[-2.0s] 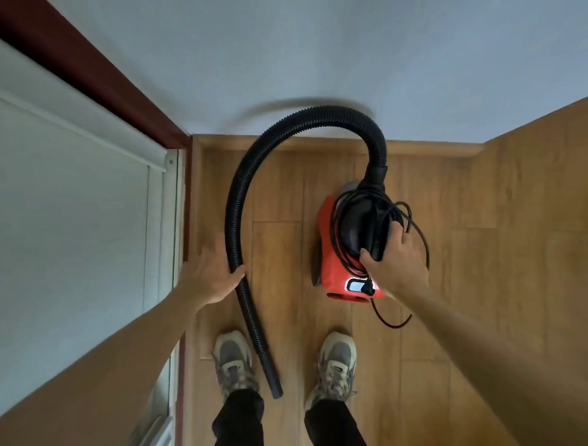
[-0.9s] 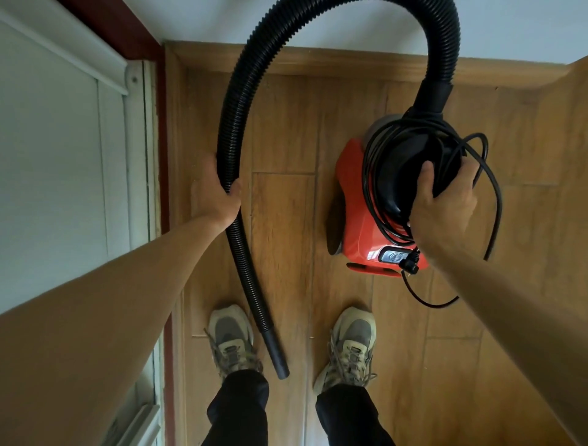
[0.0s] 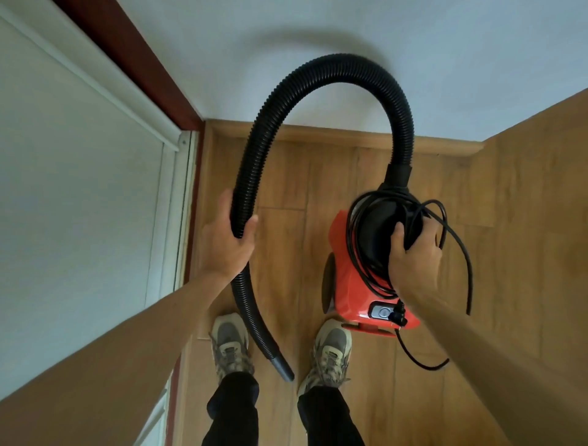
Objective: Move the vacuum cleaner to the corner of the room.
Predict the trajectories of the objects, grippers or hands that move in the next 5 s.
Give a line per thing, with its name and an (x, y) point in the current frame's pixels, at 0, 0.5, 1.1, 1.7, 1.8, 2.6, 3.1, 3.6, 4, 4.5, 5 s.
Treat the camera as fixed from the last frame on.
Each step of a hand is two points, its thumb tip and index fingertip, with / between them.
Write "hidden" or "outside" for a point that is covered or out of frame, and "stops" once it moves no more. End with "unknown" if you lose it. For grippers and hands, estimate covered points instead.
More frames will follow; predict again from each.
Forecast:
red canister vacuum cleaner with black hose: (375, 260) (465, 290) outside hidden hidden hidden hidden hidden hidden hidden hidden
black power plug with cord: (398, 315) (512, 381) hidden hidden hidden hidden hidden hidden hidden hidden hidden
left hand: (255, 214)/(242, 191) (300, 211)/(289, 170) outside unknown
right hand: (401, 221)/(412, 214) (531, 239)/(546, 226) unknown

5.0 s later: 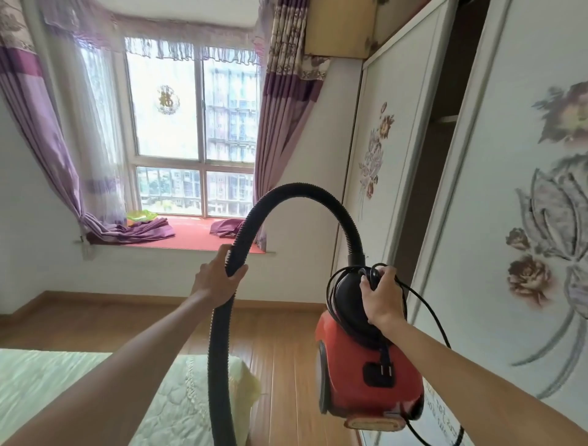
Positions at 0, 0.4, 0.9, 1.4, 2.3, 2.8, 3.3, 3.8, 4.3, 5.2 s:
red canister vacuum cleaner with black hose: (367, 349) (357, 297) (353, 259) (335, 244) (274, 210) (236, 205) (215, 197) (208, 201) (170, 203) (125, 202)
black power plug with cord: (386, 361) (370, 303) (361, 263) (341, 246) (281, 211) (242, 205) (222, 197) (213, 201) (177, 203) (132, 202)
left hand: (245, 266)/(235, 250) (260, 241)/(252, 229) (280, 221)/(273, 212) (273, 213)/(267, 206) (217, 190)/(210, 184) (180, 191)/(171, 188) (161, 186)/(153, 184) (154, 190)/(145, 187) (110, 193)/(98, 191) (61, 193)/(50, 190)
right hand: (363, 275)/(375, 275) (353, 241)/(362, 241) (348, 221)/(354, 221) (330, 213)/(336, 213) (269, 186)/(274, 185) (226, 183)/(231, 182) (204, 178)/(207, 178) (194, 183)/(197, 181) (157, 185)/(160, 183) (111, 184)/(114, 185)

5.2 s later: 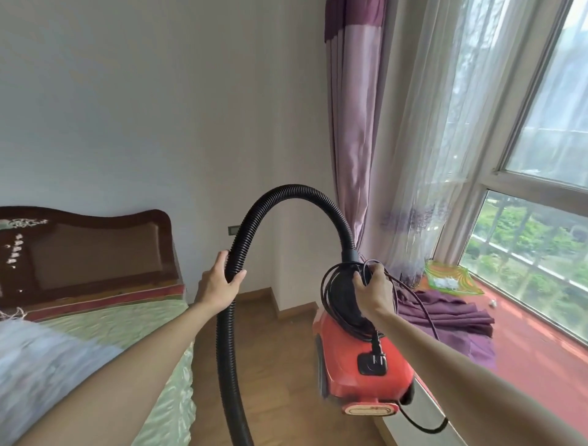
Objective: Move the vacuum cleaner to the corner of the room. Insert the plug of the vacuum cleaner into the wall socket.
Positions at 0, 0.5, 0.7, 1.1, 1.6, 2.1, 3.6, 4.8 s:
red canister vacuum cleaner with black hose: (360, 340) (368, 296) (370, 295) (379, 329) (373, 436) outside outside outside
black power plug with cord: (378, 350) (383, 313) (386, 314) (381, 348) (356, 445) outside hidden hidden
left hand: (244, 269)/(232, 258) (283, 240)/(275, 230) (301, 237)/(295, 225) (343, 255)/(345, 241) (370, 330)/(377, 315) (350, 389)/(356, 373) outside/(320, 437) (421, 368)/(435, 335)
right hand: (357, 273)/(366, 273) (372, 253)/(381, 254) (384, 256)/(393, 258) (412, 300)/(421, 306) (414, 414)/(423, 424) outside outside (467, 430)/(515, 440)

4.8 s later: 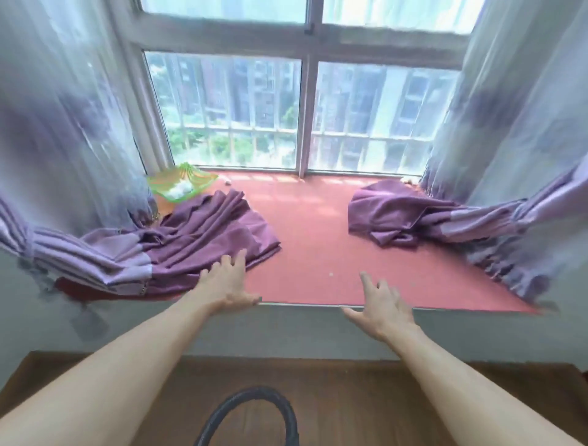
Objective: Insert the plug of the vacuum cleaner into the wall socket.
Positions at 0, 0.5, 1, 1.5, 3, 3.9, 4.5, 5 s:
left hand: (262, 295)/(241, 245) (338, 106)/(323, 27) (366, 51)/outside (283, 41)/outside (519, 397)/outside outside outside outside
right hand: (340, 304)/(361, 269) (473, 124)/(504, 68) (502, 37)/outside (383, 17)/outside outside outside outside outside

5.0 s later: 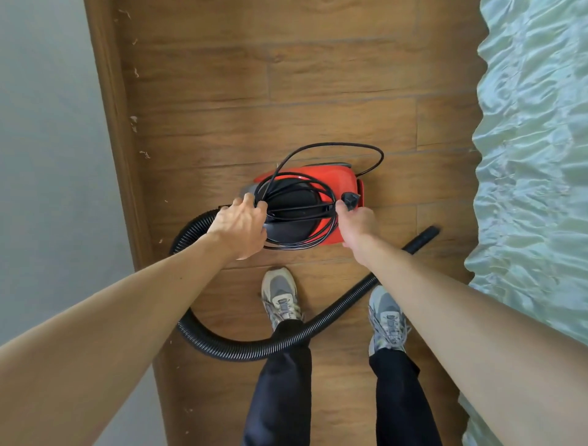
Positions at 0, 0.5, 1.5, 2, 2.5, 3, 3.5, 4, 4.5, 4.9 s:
black power plug with cord: (350, 200) (355, 191) outside hidden hidden hidden hidden hidden hidden hidden
left hand: (261, 224)/(258, 209) (247, 216)/(254, 210) (390, 108)/(386, 122) unknown
right hand: (340, 199)/(339, 220) (341, 198)/(339, 206) outside unknown

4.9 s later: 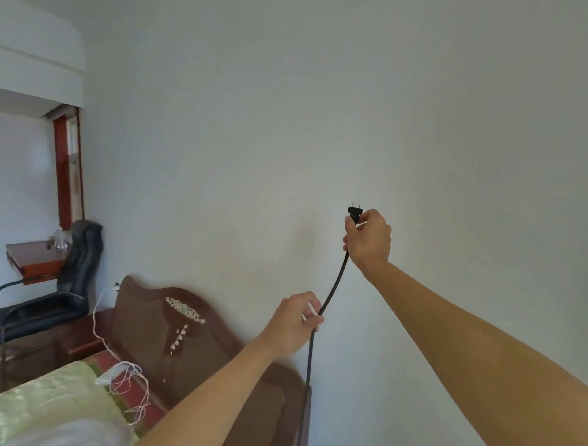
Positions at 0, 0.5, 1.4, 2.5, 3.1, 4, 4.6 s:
black power plug with cord: (355, 213) (445, 263) (474, 427) outside outside outside outside
left hand: (320, 315)/(319, 316) (386, 353)/(389, 358) outside outside outside outside outside
right hand: (351, 217)/(356, 223) (439, 267)/(444, 275) (471, 430)/(474, 439) outside outside outside outside

